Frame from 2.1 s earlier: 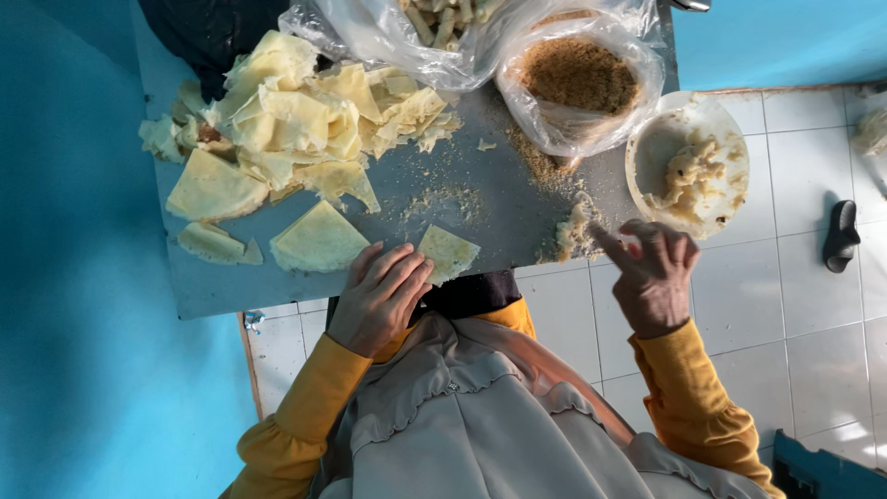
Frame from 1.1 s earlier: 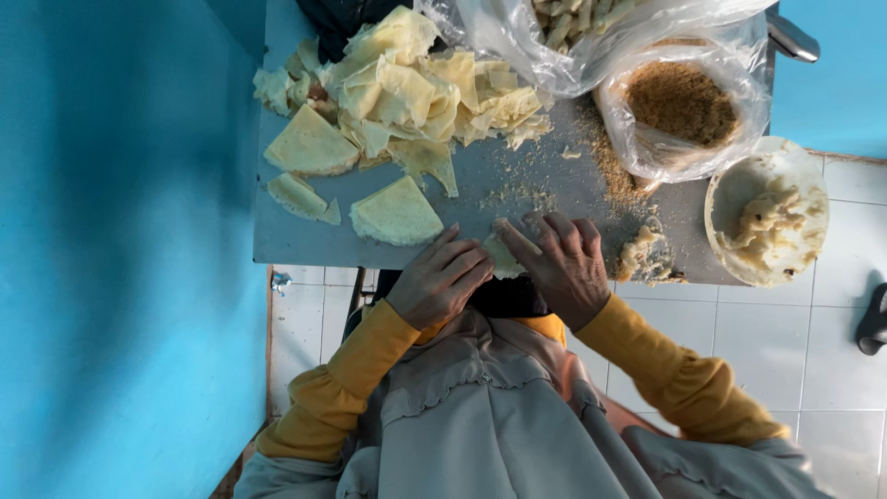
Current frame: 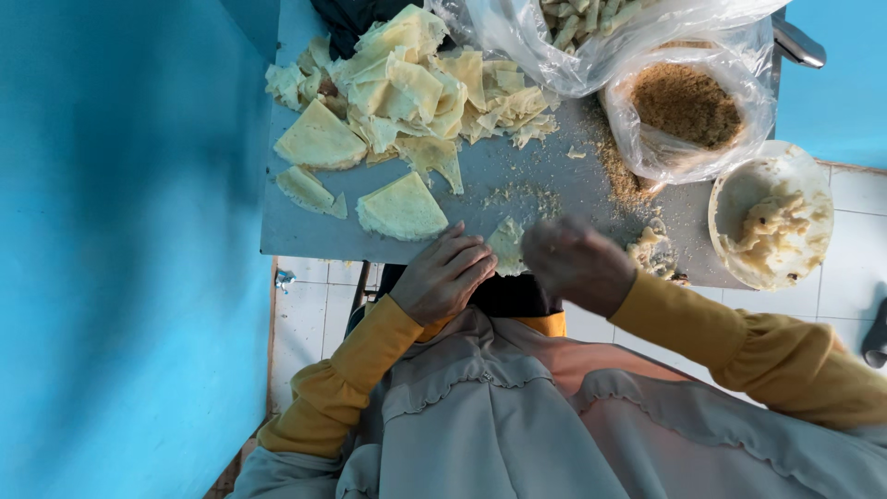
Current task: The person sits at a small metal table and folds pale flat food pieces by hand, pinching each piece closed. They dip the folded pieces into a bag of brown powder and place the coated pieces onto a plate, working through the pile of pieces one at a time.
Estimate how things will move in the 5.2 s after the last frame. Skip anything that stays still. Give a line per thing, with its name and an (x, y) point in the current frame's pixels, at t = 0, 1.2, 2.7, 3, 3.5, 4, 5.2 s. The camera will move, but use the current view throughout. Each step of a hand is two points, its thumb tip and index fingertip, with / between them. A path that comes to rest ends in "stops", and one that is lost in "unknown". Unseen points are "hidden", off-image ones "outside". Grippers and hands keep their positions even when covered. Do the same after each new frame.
right hand: (544, 261)/(536, 243) (655, 120)/(652, 99) (536, 285)/(532, 269) (525, 278)/(525, 270) (522, 283)/(526, 271) (528, 285)/(525, 279) (517, 279)/(523, 250)

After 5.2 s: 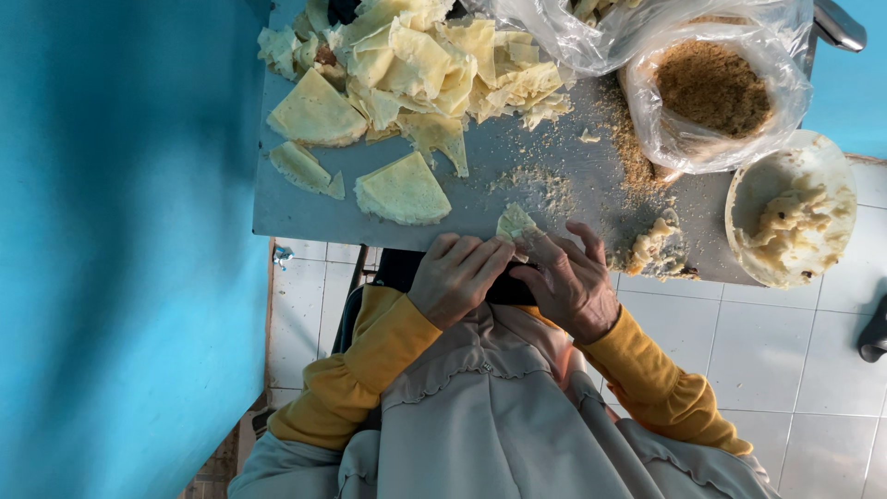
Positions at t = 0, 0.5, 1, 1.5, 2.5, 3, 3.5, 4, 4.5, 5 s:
pale triangular pastry wrapper: (517, 227) (513, 221) (520, 218) (516, 215) (514, 213) (516, 204) (518, 195) hidden hidden hidden
left hand: (496, 265)/(508, 243) (505, 254)/(514, 234) (511, 242)/(512, 233) (508, 240)/(508, 232) (501, 244)/(499, 233) (503, 248)/(491, 216) (425, 239)/(420, 208) (403, 234)/(393, 196) (416, 230)/(416, 192) (417, 222)/(415, 187)
right hand: (520, 267)/(529, 239) (530, 241)/(548, 186) (522, 253)/(523, 223) (526, 238)/(527, 197) (533, 236)/(532, 193) (523, 248)/(525, 199) (534, 187)/(548, 149) (423, 211)/(406, 154) (437, 178)/(431, 129) (443, 172)/(436, 130)

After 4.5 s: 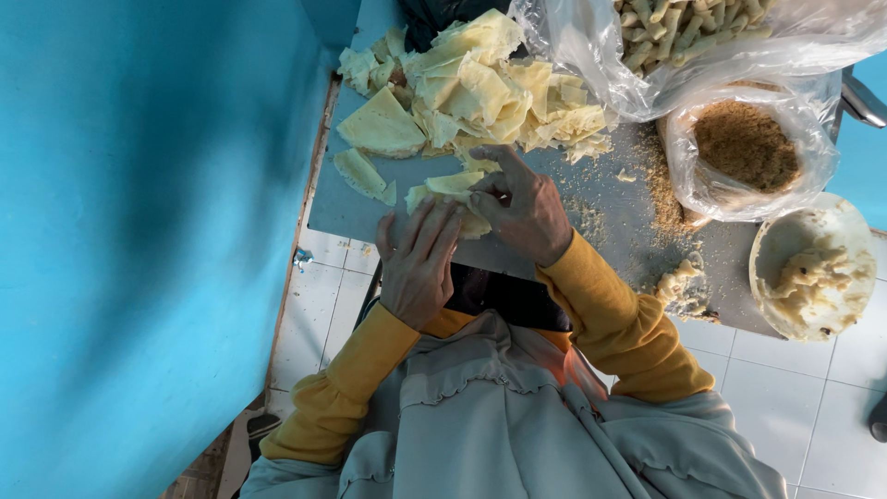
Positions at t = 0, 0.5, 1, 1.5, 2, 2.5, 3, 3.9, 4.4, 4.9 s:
pale triangular pastry wrapper: (455, 184) (454, 187) (455, 188) (464, 192) (523, 212) (541, 246) (548, 251) (550, 257) (545, 255) (546, 270)
left hand: (452, 244)/(457, 209) (454, 238)/(458, 204) (438, 237)/(440, 210) (447, 247)/(463, 207) (500, 219)/(495, 189) (528, 224)/(527, 214) (541, 232)/(544, 218) (538, 249)/(539, 235) (538, 260)/(535, 239) (541, 262)/(536, 252)
right hand: (478, 199)/(478, 153) (484, 193)/(482, 155) (461, 215)/(471, 160) (490, 194)/(492, 157) (551, 213)/(554, 171) (565, 249)/(571, 206) (570, 252)/(586, 212) (563, 259)/(580, 219) (559, 262)/(582, 226) (564, 265)/(581, 229)

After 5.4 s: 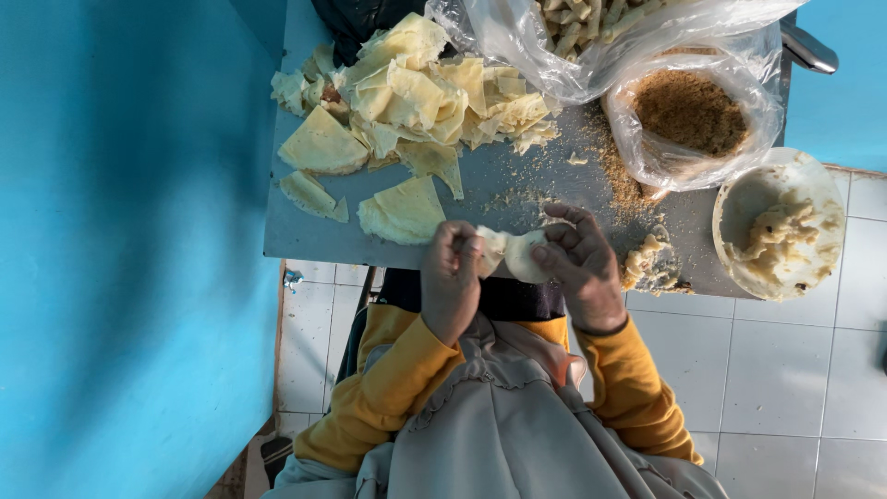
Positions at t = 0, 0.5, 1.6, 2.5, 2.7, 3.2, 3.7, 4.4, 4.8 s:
pale triangular pastry wrapper: (527, 256) (512, 238) stops
thin torn pastry wrapper: (489, 249) (418, 182) (404, 193) stops
left hand: (479, 235)/(479, 233) (424, 209)/(417, 181) (488, 284)/(510, 252) (474, 293)/(505, 259) (476, 286)/(501, 261) (479, 286)/(494, 267) (486, 264)/(474, 249) (486, 262)/(477, 255) (495, 261)/(497, 248)
right hand: (538, 250)/(549, 210) (529, 254)/(517, 239) (687, 275)/(674, 257) (538, 236)/(532, 216) (538, 262)/(513, 240) (714, 144)/(702, 125) (716, 128)/(725, 114) (546, 252)/(539, 232) (547, 228)/(546, 217)

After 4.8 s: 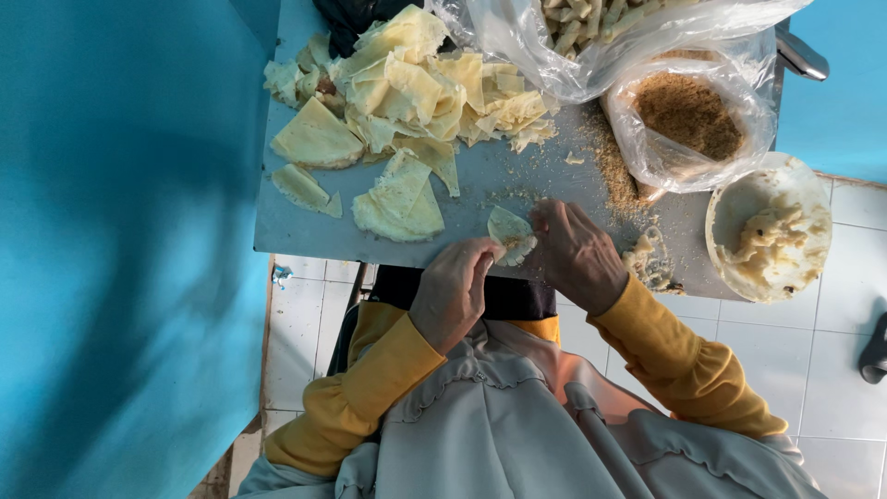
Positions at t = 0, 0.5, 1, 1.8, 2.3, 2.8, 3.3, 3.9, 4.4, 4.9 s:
pale triangular pastry wrapper: (510, 236) (507, 232) (501, 221) (499, 216) (501, 208) (503, 201) hidden hidden hidden hidden
thin torn pastry wrapper: (396, 190) (396, 190) (396, 190) (396, 190) (396, 190) (396, 190) (423, 189) (520, 220) (517, 228) (518, 230)
left hand: (490, 259)/(492, 246) (500, 264)/(512, 243) (496, 257)/(500, 239) (486, 247)/(489, 237) (493, 265)/(490, 228) (443, 211)/(422, 180) (420, 196)/(416, 192) (484, 221)/(494, 216) (481, 252)/(488, 230) (490, 267)/(498, 241)
right hand: (542, 227)/(541, 216) (530, 254)/(522, 233) (517, 241)/(516, 215) (516, 231)/(511, 202) (519, 250)/(508, 213) (517, 219)/(521, 156) (552, 130)/(558, 77) (548, 218)/(561, 155) (597, 234)/(613, 182) (698, 292)/(663, 261)

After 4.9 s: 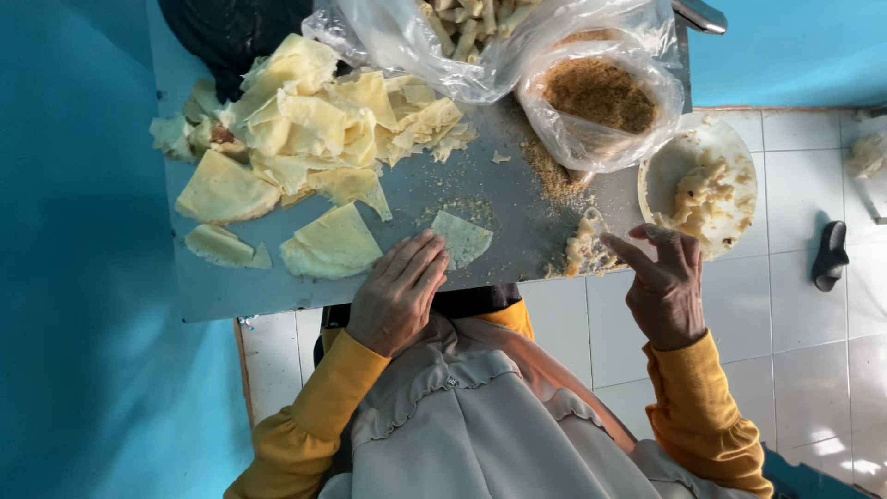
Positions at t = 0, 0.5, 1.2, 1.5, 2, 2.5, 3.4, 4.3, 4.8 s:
thin torn pastry wrapper: (462, 238) (461, 234) (324, 134) stops
pale triangular pastry wrapper: hidden hidden (342, 239) (391, 230) (459, 251) stops
left hand: (443, 279)/(445, 252) (440, 247)/(446, 229) (352, 250)/(328, 226) (363, 260)/(351, 221) (441, 290)/(440, 271) (438, 290)/(440, 269) (441, 292)/(444, 274) (435, 274)/(422, 267) (440, 270)/(429, 269)
right hand: (647, 260)/(608, 237) (476, 255)/(467, 223) (362, 251)/(337, 210) (419, 225)/(397, 191) (635, 252)/(606, 227) (617, 267)/(596, 235) (525, 247)/(503, 233) (484, 242)/(479, 230) (495, 246)/(491, 232)

